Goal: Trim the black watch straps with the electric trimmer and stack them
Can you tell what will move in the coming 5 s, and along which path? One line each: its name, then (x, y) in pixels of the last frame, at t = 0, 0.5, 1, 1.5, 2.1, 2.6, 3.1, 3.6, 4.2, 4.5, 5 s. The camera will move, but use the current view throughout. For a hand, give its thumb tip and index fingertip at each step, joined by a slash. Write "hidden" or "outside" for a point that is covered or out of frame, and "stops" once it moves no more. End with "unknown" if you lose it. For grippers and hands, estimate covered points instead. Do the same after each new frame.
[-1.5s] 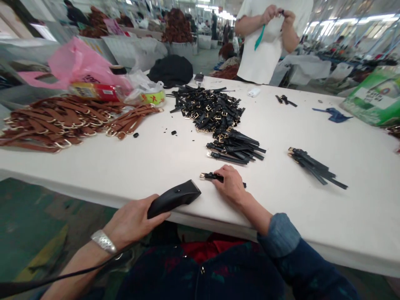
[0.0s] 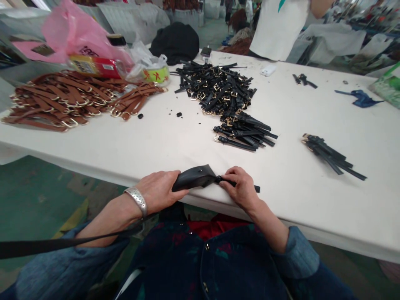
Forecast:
black electric trimmer: (193, 178) (194, 178) (189, 180) (199, 176) (199, 174) (198, 173) (193, 174) (201, 170) (206, 173) (199, 178) (193, 168)
left hand: (188, 191)/(179, 186) (190, 191)/(180, 185) (182, 193)/(173, 188) (192, 189)/(182, 183) (192, 185)/(183, 179) (192, 183)/(183, 177) (187, 184)/(177, 179) (192, 182)/(184, 176) (198, 185)/(189, 178) (192, 190)/(184, 183) (187, 181)/(178, 176)
right hand: (222, 182)/(220, 181) (222, 181)/(220, 183) (225, 179)/(224, 182) (223, 173)/(224, 175) (224, 172)/(225, 175) (224, 170)/(225, 175) (230, 182)/(225, 176) stops

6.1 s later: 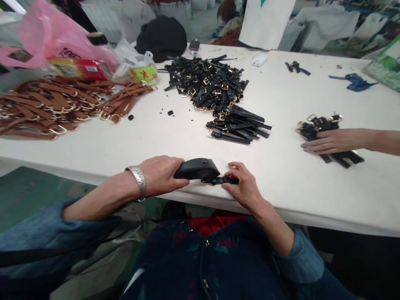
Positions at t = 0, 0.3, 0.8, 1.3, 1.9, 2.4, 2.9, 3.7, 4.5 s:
black electric trimmer: (196, 169) (201, 173) (190, 174) (194, 167) (195, 168) (200, 175) (184, 178) (200, 183) (200, 175)
left hand: (189, 182)/(180, 177) (193, 184)/(185, 179) (185, 185)/(177, 181) (189, 179)/(181, 176) (190, 180)/(182, 176) (191, 188)/(184, 183) (177, 192)/(170, 187) (191, 196)/(183, 191) (192, 187)/(185, 183)
right hand: (226, 184)/(226, 179) (225, 184)/(224, 181) (225, 185)/(224, 181) (226, 184)/(225, 180) (226, 184)/(225, 179) (225, 182)/(225, 178) (224, 188)/(223, 186) (228, 190)/(221, 186) (234, 186)/(230, 180)

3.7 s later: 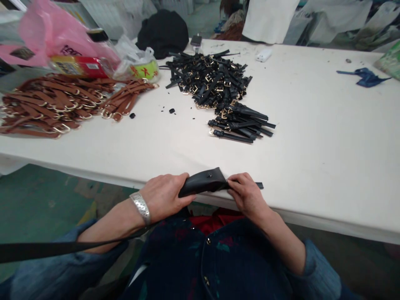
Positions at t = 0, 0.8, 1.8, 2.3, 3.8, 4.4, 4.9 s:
black electric trimmer: (202, 182) (201, 174) (174, 176) (191, 173) (189, 164) (197, 166) (186, 175)
black watch strap with gold buckle: (236, 185) (238, 184) (309, 138) stops
black watch strap with gold buckle: (232, 137) (232, 137) (226, 143) (231, 171) (233, 172) (230, 176) (231, 177)
left hand: (192, 196)/(184, 190) (194, 187)/(187, 182) (169, 189)/(160, 188) (187, 184)/(177, 180) (185, 177)/(176, 174) (189, 178)/(180, 174) (180, 187)/(171, 183)
right hand: (230, 190)/(223, 186) (237, 186)/(232, 179) (217, 146)/(215, 143) (223, 175)/(218, 170) (229, 174)/(224, 174) (224, 179)/(220, 174) (219, 176)/(218, 178)

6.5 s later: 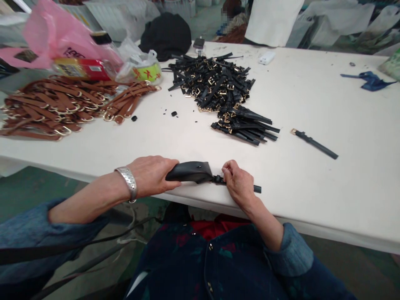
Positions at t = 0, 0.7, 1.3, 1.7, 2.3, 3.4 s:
black electric trimmer: (189, 172) (192, 173) (193, 173) (193, 174) (214, 176) (197, 169)
left hand: (182, 183)/(173, 178) (182, 182)/(175, 177) (183, 185)/(175, 177) (183, 184)/(175, 178) (202, 184)/(197, 177) (189, 181)/(180, 174)
right hand: (225, 170)/(225, 171) (228, 172)/(225, 170) (224, 183)/(222, 182) (229, 177)/(228, 181) (234, 173)/(233, 177) (235, 185)/(228, 180)

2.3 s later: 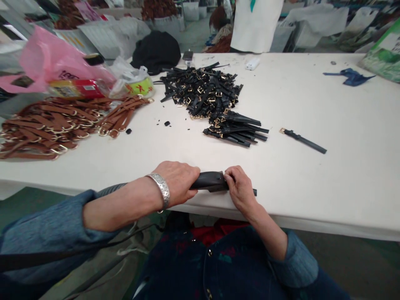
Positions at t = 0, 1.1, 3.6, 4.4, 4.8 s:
black electric trimmer: (208, 181) (191, 175) hidden (182, 187) (184, 178)
left hand: (196, 190)/(191, 183) (183, 188)/(174, 181) unknown
right hand: (228, 176)/(226, 180) (230, 187)/(223, 183) unknown

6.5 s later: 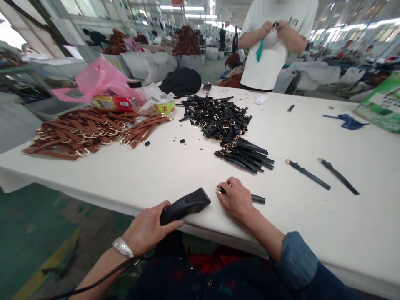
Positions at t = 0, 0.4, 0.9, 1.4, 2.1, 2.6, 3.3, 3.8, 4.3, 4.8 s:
black electric trimmer: (185, 206) (193, 207) (208, 196) (210, 195) (208, 196) (214, 189) (214, 195) (212, 197) (214, 192) (217, 189)
black watch strap with gold buckle: (240, 195) (245, 207) stops
left hand: (181, 220)/(173, 213) (187, 218)/(180, 212) (203, 205)/(193, 199) (204, 205)/(194, 198) (202, 207)/(192, 200) (207, 199)/(198, 192) (206, 205)/(196, 198) (206, 206)/(195, 199) (210, 202)/(198, 194) (216, 198)/(201, 190)
right hand: (220, 193)/(221, 189) (229, 204)/(228, 194) (233, 204)/(231, 200) (237, 206)/(234, 200) (237, 203)/(233, 204) (238, 201)/(236, 202) (238, 197)/(236, 199) (238, 196)/(237, 197) (237, 197)/(235, 199) (239, 204)/(237, 197)

